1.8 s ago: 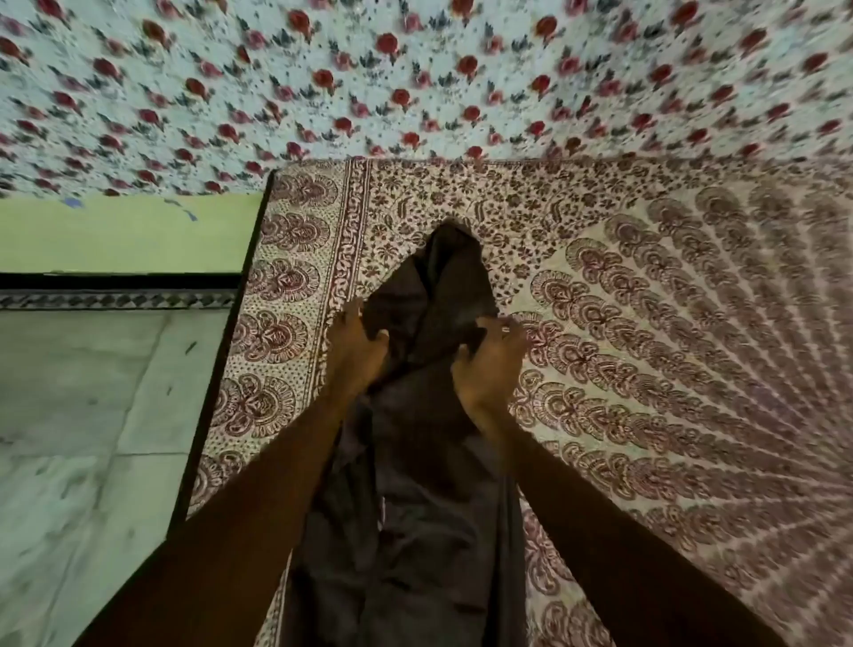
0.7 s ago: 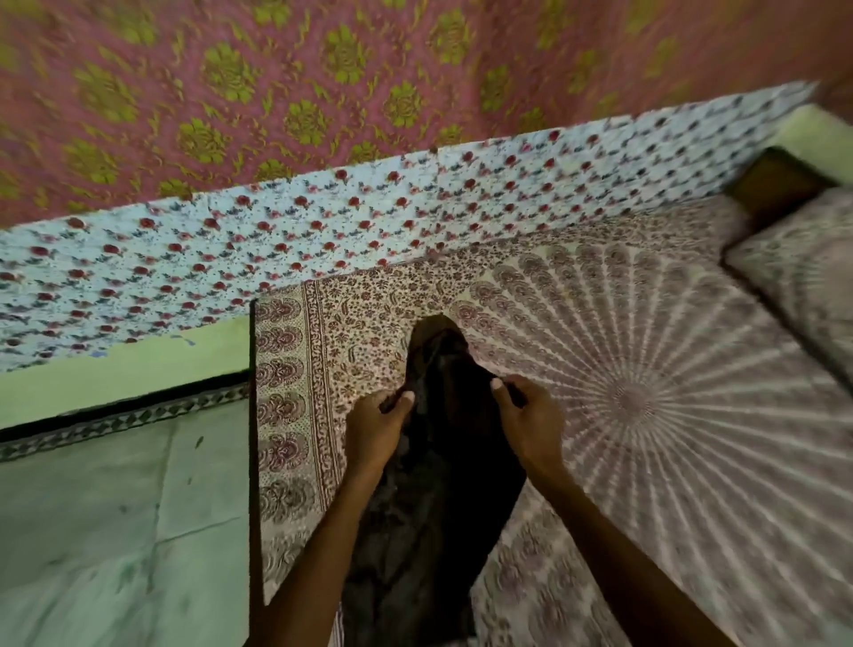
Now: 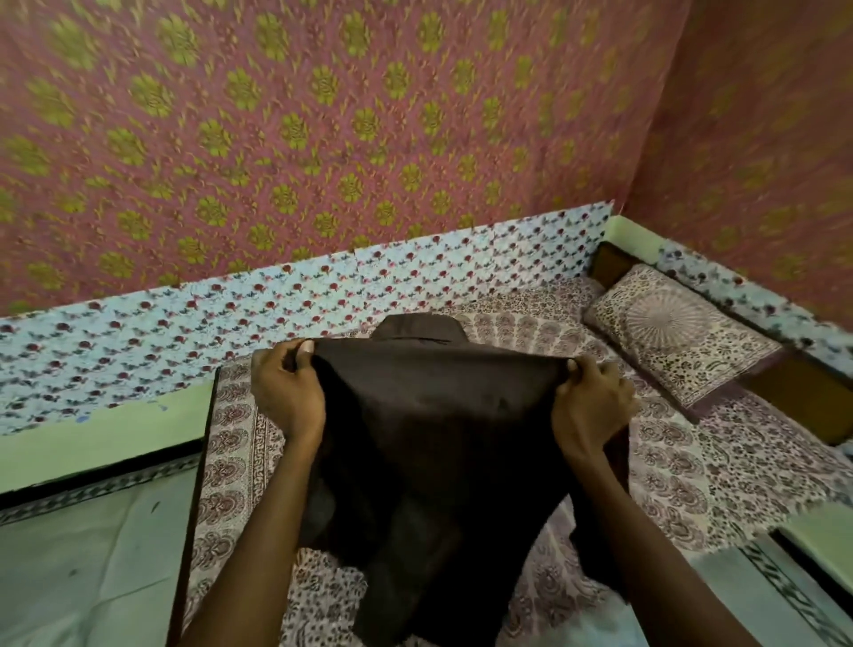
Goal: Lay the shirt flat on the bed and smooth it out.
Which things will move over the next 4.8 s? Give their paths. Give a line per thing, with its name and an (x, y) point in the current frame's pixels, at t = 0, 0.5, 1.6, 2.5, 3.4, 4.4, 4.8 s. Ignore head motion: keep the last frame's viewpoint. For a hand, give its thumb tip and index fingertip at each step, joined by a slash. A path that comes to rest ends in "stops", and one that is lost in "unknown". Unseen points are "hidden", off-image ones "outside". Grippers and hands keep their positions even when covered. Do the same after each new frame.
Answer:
dark brown long-sleeved shirt: (446, 474) (480, 490) (434, 440) (431, 416) (435, 399) (459, 380) (473, 373)
left hand: (306, 342)/(302, 344) (346, 362)/(337, 366) (400, 396)/(388, 381) (418, 387)/(408, 379) (476, 403)/(467, 392) (529, 368)/(526, 368) (553, 370)/(543, 361)
right hand: (575, 369)/(576, 367) (614, 370)/(613, 368) (464, 390)/(477, 372) (450, 373)/(458, 364) (535, 387)/(534, 380) (583, 372)/(592, 384) (602, 362)/(605, 363)

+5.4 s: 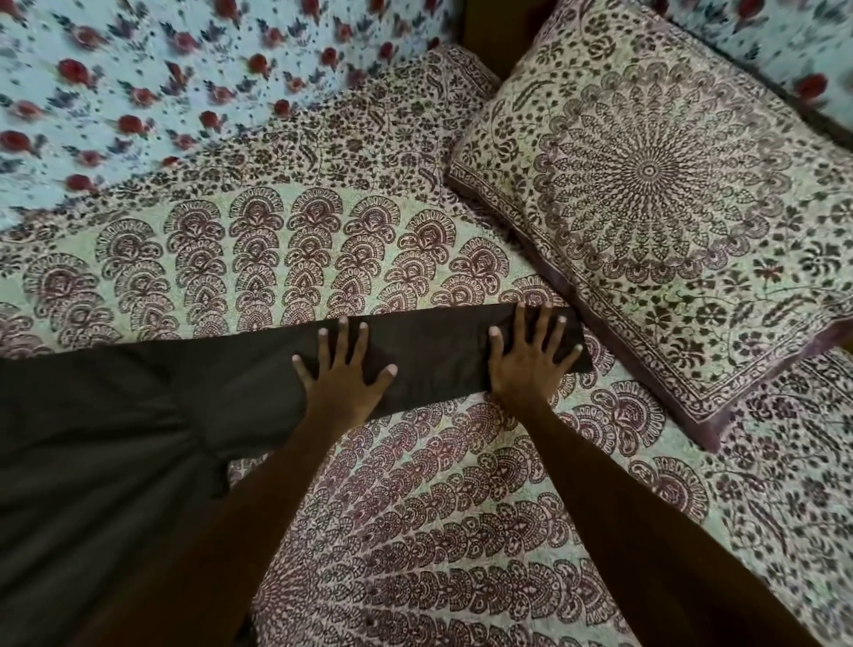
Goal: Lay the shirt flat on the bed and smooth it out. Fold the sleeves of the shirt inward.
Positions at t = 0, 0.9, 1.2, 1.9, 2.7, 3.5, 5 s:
dark brown long-sleeved shirt: (100, 500) outside outside outside outside outside outside
left hand: (395, 365)/(365, 322) outside outside outside outside outside outside
right hand: (496, 329)/(525, 307) outside outside outside outside outside outside

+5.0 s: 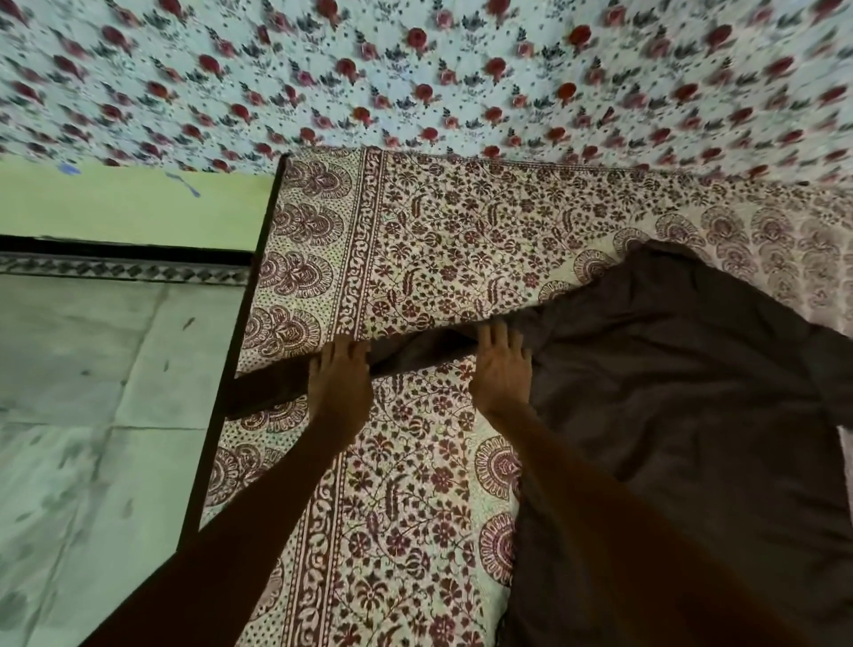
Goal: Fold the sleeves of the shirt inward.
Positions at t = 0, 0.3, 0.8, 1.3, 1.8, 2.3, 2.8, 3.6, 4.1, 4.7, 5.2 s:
dark brown long-sleeved shirt: (686, 454) (674, 436) (671, 428) (680, 434) (677, 425) (675, 420) (674, 420) (606, 383) (579, 372) (653, 412) (676, 421)
left hand: (364, 368)/(361, 345) (390, 329)/(388, 327) (403, 295)/(399, 277) (441, 320)/(401, 294) (496, 281)/(484, 265) (495, 287)/(487, 265) (497, 322)/(479, 287) (353, 397)/(328, 366) (327, 328)/(309, 299) (386, 327)/(386, 289) (455, 310)/(433, 284)
right hand: (487, 373)/(485, 328) (494, 344)/(487, 325) (523, 388)/(514, 354) (525, 396)/(520, 365) (554, 285)/(570, 270) (565, 286)/(578, 271) (541, 309)/(566, 286) (383, 334)/(390, 308) (361, 332)/(377, 304) (476, 312)/(483, 292) (508, 312)/(519, 287)

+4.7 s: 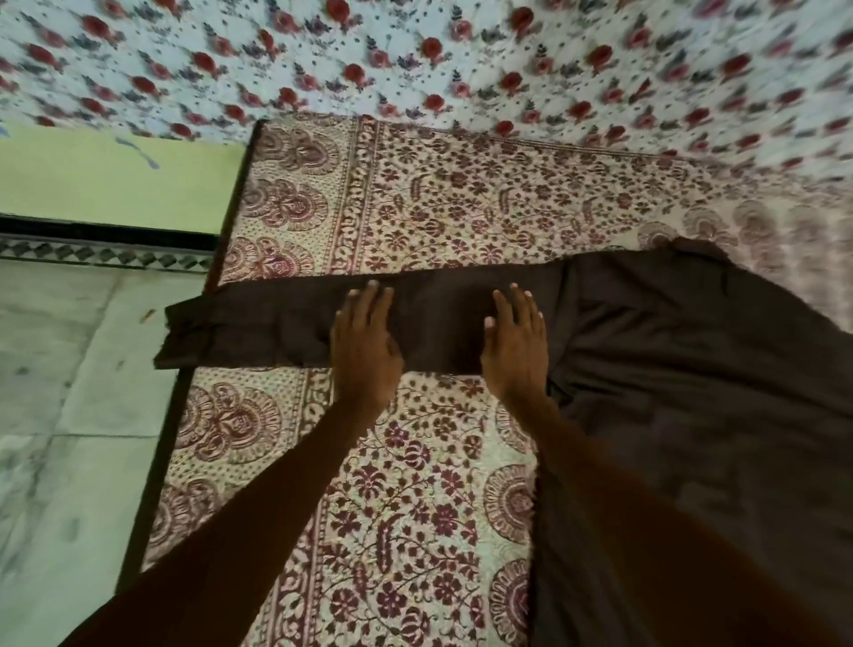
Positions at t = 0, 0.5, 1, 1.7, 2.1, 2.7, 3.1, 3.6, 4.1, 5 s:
dark brown long-sleeved shirt: (706, 447) (721, 452) (642, 387) (671, 416) (671, 416) (798, 537) (807, 577) (806, 608) (808, 622) (804, 541)
left hand: (383, 334)/(383, 288) (465, 314)/(439, 281) (347, 312)/(316, 280) (351, 308)/(317, 273) (442, 382)/(426, 351) (582, 507)/(558, 459) (579, 622)/(537, 593) outside outside outside
right hand: (492, 318)/(499, 294) (525, 317)/(538, 288) (407, 304)/(434, 276) (437, 309)/(455, 288) (542, 393)/(549, 355) (643, 514)/(661, 464) (674, 626)/(676, 575) outside outside outside

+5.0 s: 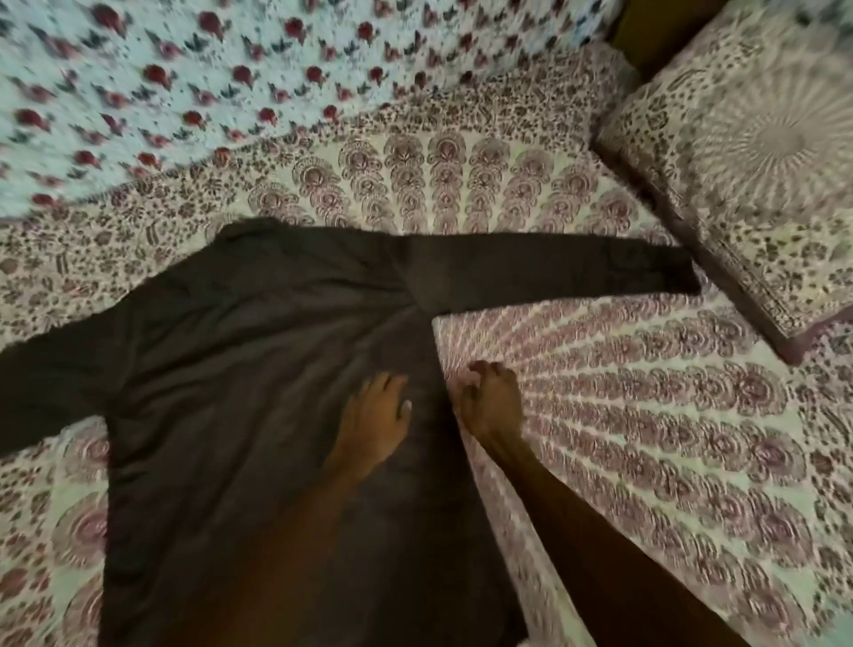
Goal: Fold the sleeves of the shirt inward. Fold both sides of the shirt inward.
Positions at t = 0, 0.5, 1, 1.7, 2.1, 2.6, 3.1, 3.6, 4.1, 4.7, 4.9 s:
dark brown long-sleeved shirt: (280, 434) (305, 357) (359, 303) (377, 294) (320, 372) (298, 376) (245, 406) (244, 406) (243, 446) (242, 463) (244, 467)
left hand: (407, 402)/(405, 378) (421, 281)/(395, 250) (468, 277)/(462, 236) (511, 279)/(497, 241) (409, 257)/(405, 230) (367, 221)/(360, 213) (286, 249)/(277, 242) (281, 266)/(267, 246) (313, 427)/(292, 416) (329, 545)/(328, 531) (346, 585)/(342, 571)
right hand: (472, 383)/(472, 363) (458, 269)/(468, 244) (546, 255)/(565, 240) (624, 264)/(639, 250) (457, 328)/(467, 345) (381, 355)/(389, 326) (293, 384)/(305, 347) (287, 412)/(308, 382) (364, 572)/(376, 541) outside/(359, 626) outside/(413, 624)

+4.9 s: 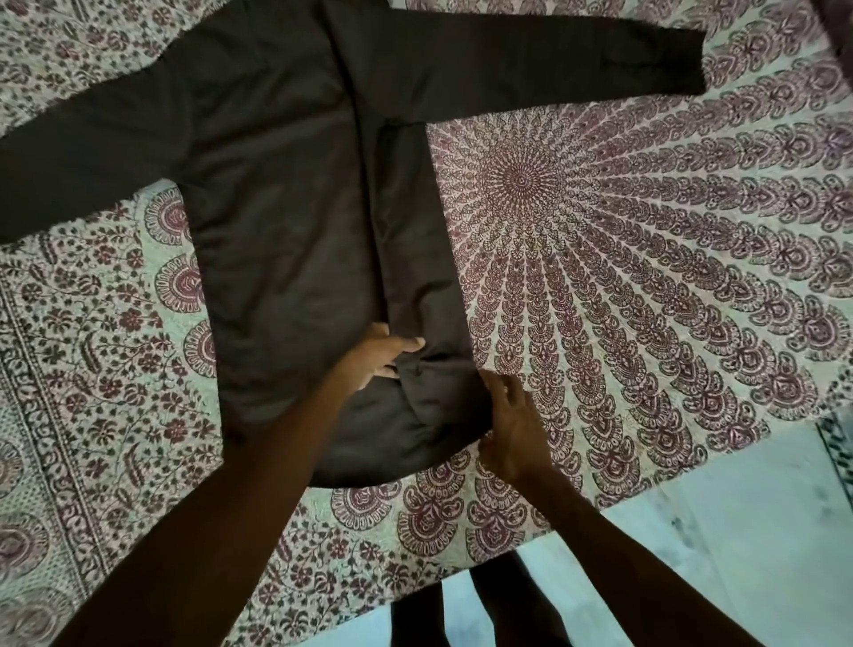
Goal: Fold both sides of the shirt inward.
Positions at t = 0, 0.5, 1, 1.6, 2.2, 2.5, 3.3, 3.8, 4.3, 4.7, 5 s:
dark brown long-sleeved shirt: (327, 233) (334, 239) (328, 236) (328, 231) (327, 228) (325, 231) (333, 229) (324, 223) (321, 180) (317, 177) (316, 186)
left hand: (425, 342)/(416, 337) (431, 383)/(425, 374) (434, 412)/(417, 412) (411, 373)/(403, 372) (418, 376)/(410, 377) (427, 368)/(420, 376) (444, 384)/(429, 398) (412, 199)/(398, 165) (385, 126)/(378, 86) (364, 126)/(356, 112) (348, 135)/(343, 121)
right hand: (484, 437)/(483, 374) (507, 451)/(504, 440) (493, 434)/(487, 414) (485, 403)/(492, 406) (480, 408)/(485, 413) (503, 409)/(513, 395) (499, 418)/(523, 410) (493, 214)/(491, 217) (549, 108)/(559, 96) (471, 171)/(466, 170) (508, 161)/(508, 120)

